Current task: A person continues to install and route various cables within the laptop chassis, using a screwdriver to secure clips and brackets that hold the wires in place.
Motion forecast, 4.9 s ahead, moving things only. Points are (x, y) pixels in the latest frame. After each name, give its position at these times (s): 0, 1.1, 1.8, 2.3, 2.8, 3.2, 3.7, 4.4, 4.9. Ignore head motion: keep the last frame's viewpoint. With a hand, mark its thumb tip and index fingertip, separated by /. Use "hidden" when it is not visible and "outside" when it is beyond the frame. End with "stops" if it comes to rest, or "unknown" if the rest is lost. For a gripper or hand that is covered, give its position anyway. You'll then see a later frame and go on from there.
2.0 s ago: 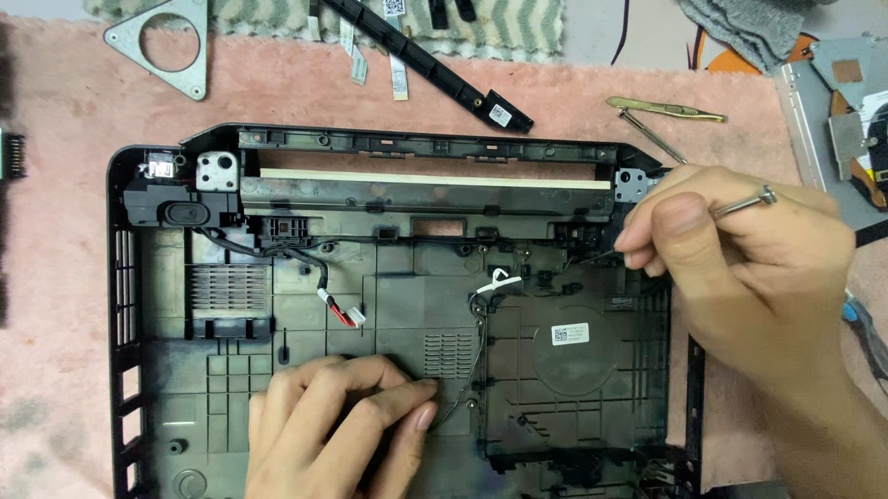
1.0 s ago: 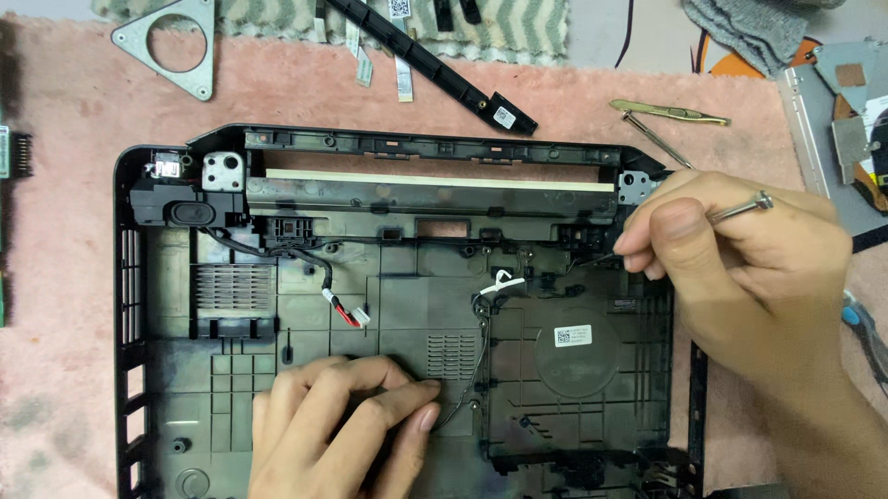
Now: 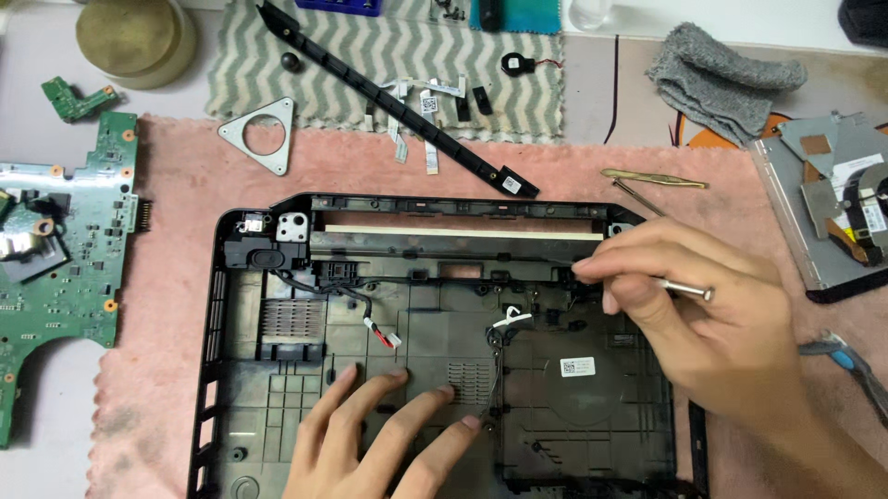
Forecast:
silver precision screwdriver: (649, 281) (638, 315) (616, 311) (601, 316) (595, 321) (603, 335) (588, 354) (584, 364) (607, 371)
black laptop bottom chassis: (444, 369) (477, 368) (447, 365) stops
left hand: (473, 461)/(479, 415) (452, 481)/(476, 444) (116, 465)/outside (496, 418)/(459, 442) (494, 394)/(472, 400) (475, 382)/(464, 393) (466, 411)/(462, 396) outside (435, 463)/(450, 434)
right hand: (617, 281)/(581, 277) (608, 308)/(585, 314) (584, 307)/(568, 315) (573, 321)/(558, 316) (569, 328)/(549, 322) (577, 342)/(551, 335) (572, 369)/(537, 351) (558, 381)/(539, 369) (567, 381)/(547, 376)

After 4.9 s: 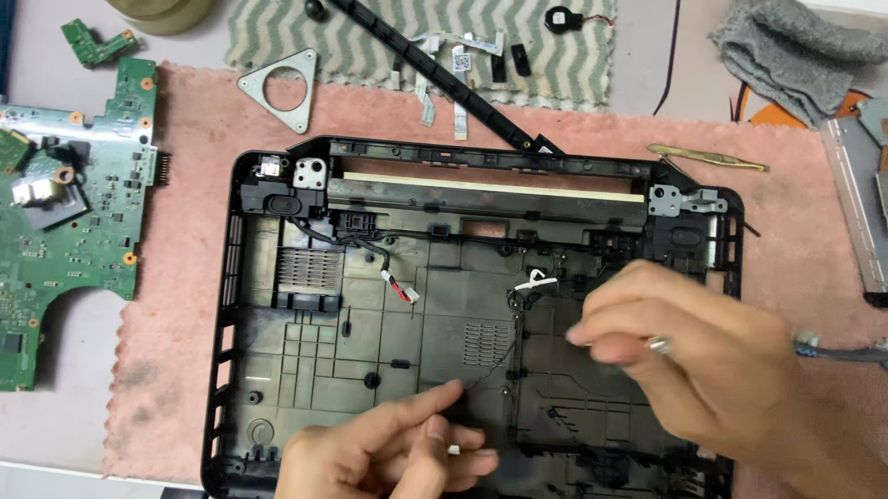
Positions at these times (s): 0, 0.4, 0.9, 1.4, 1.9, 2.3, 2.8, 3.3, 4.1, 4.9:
silver precision screwdriver: (649, 344) (556, 403) (549, 384) (615, 353) (592, 318) (582, 324) (579, 328) (579, 325) (580, 329) hidden
thin black cable with white connector: (515, 344) (515, 339) (504, 336) (496, 342) (498, 341) (502, 344) (502, 343) (504, 332) (502, 332) (511, 331)
left hand: (451, 426)/(468, 398) (474, 444)/(514, 430) (488, 417)/(507, 371) (466, 389)/(483, 377) (478, 381)/(480, 392) (488, 380)/(481, 393) (492, 379)/(479, 395) (486, 389)/(482, 418) (486, 398)/(486, 419) (518, 414)/(501, 422)
right hand: (604, 351)/(579, 346) (551, 404)/(516, 356) (546, 357)/(520, 353) (590, 351)/(545, 315) (592, 322)/(559, 320) (582, 328)/(552, 331) (560, 333)/(537, 340) (555, 330)/(531, 331) (565, 304)/(532, 335) (765, 333)/(778, 349)

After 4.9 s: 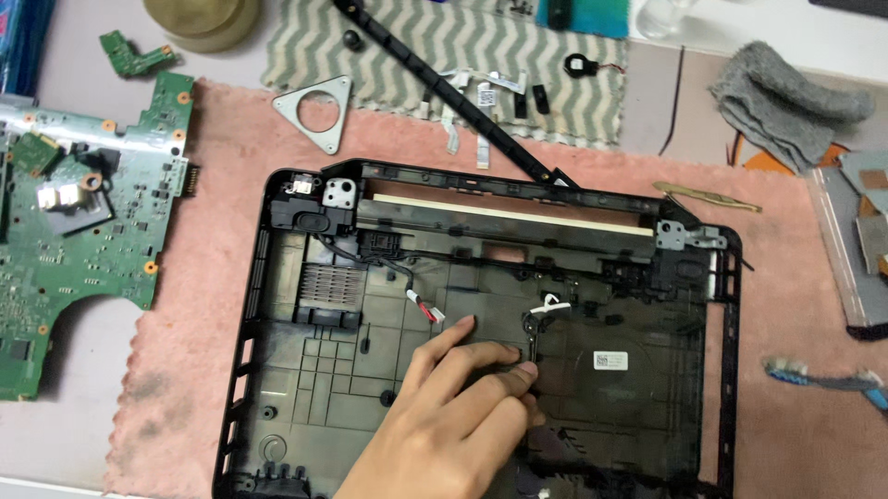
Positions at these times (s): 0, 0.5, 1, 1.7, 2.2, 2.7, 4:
silver precision screwdriver: hidden hidden (719, 303) (668, 280) (664, 287) (666, 312) (736, 278)
thin black cable with white connector: (533, 348) (541, 347) (534, 342) (535, 342) (538, 341) (538, 324) (535, 317)
left hand: (544, 427)/(522, 436) (553, 423)/(532, 427) (546, 405)/(518, 417) (547, 394)/(536, 384) (550, 392)/(527, 413) (550, 389)/(508, 417) (583, 377)/(547, 402)
right hand: (749, 360)/(762, 376) (637, 399)/(622, 409) (699, 298)/(628, 318) (650, 280)/(635, 281) (647, 286)/(634, 287) (629, 302)/(609, 304) (728, 268)/(707, 268)

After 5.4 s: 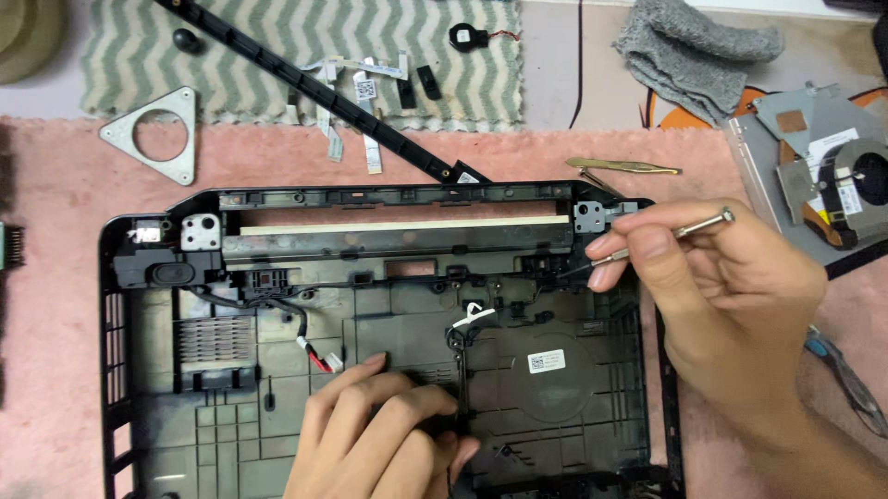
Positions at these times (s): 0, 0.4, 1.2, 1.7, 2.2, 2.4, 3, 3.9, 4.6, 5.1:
silver precision screwdriver: (645, 245) (656, 230) (655, 233) (653, 234) (653, 235) (652, 236) (653, 234) (650, 235) (651, 236) (624, 290)
thin black cable with white connector: (462, 371) (463, 371) (465, 372) (464, 371) (465, 371) (464, 371) (464, 370) (464, 371) (463, 373) (471, 330)
left hand: (475, 434)/(436, 457) (472, 430)/(434, 457) (467, 429)/(427, 466) (463, 427)/(429, 467) (461, 428)/(427, 468) (462, 428)/(433, 466) (467, 424)/(476, 446) (461, 421)/(473, 463) (467, 458)/(476, 463) (468, 359)/(446, 375)
right hand: (640, 229)/(626, 232) (661, 212)/(638, 216) (662, 213)/(637, 216) (659, 215)/(635, 221) (658, 216)/(633, 222) (658, 217)/(632, 220) (660, 216)/(633, 220) (658, 216)/(631, 221) (656, 215)/(630, 223) (611, 281)/(595, 275)

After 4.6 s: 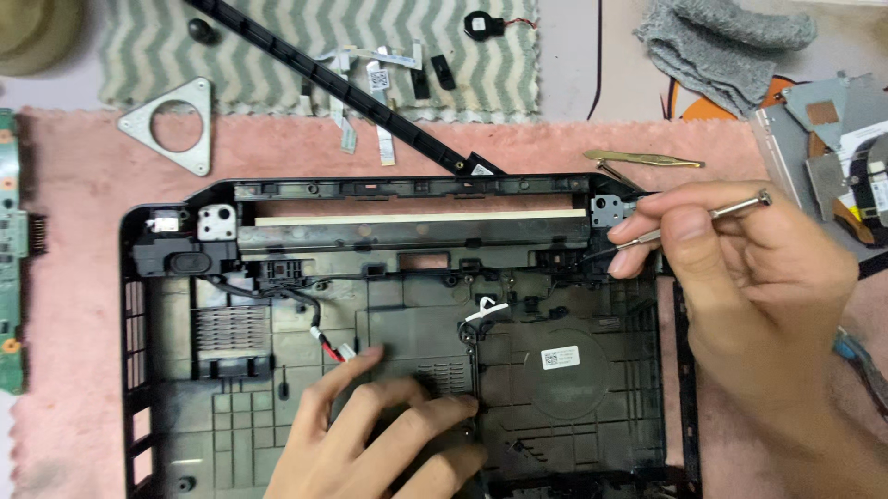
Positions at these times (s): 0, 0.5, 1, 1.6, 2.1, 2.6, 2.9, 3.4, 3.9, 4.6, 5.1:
silver precision screwdriver: (672, 230) (643, 285) (618, 296) (613, 292) (612, 287) (614, 287) (608, 305) (631, 281) (627, 279) (614, 292) (626, 293)
thin black cable with white connector: (475, 367) (483, 324) (492, 317) (487, 320) (489, 317) (490, 319) (490, 321) (469, 362) (471, 365) (467, 354) (498, 318)
left hand: (477, 452)/(486, 458) (480, 353)/(457, 369) (473, 329)/(459, 340) (474, 330)/(453, 343) (481, 329)/(469, 315) (480, 365)/(481, 329) (478, 349)/(462, 350) (465, 393)/(455, 397) (472, 409)/(447, 425) (442, 404)/(432, 418) (488, 336)/(466, 309)
right hand: (678, 209)/(650, 216) (629, 276)/(612, 270) (596, 297)/(578, 289) (594, 293)/(576, 286) (597, 287)/(576, 284) (594, 288)/(577, 282) (591, 306)/(569, 294) (638, 269)/(606, 273) (632, 271)/(599, 272) (606, 288)/(576, 293) (616, 287)/(585, 287)

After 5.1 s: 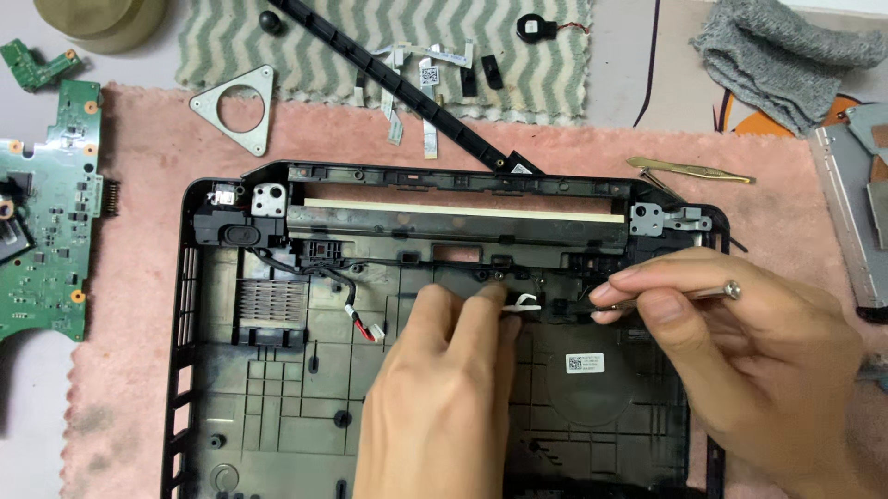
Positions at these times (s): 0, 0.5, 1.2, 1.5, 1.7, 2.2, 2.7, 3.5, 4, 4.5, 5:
silver precision screwdriver: (663, 299) (684, 301) (555, 332) (559, 353) (567, 363) (560, 369) (569, 378) (580, 372) (571, 367) (592, 364) (594, 347)
left hand: (516, 332)/(496, 305) (510, 312)/(499, 309) (509, 307)/(506, 315) (500, 305)/(499, 304) (495, 311)/(493, 316) (500, 328)/(493, 337) (509, 325)/(492, 346) (517, 315)/(478, 361) (519, 315)/(489, 347) (512, 318)/(490, 324) (508, 330)/(505, 322)
right hand: (653, 292)/(621, 291) (644, 303)/(596, 296) (564, 329)/(526, 288) (557, 348)/(527, 294) (554, 375)/(546, 338) (569, 357)/(535, 304) (621, 356)/(536, 314) (600, 350)/(531, 314) (569, 349)/(527, 304) (586, 348)/(551, 318) (582, 330)/(560, 295)

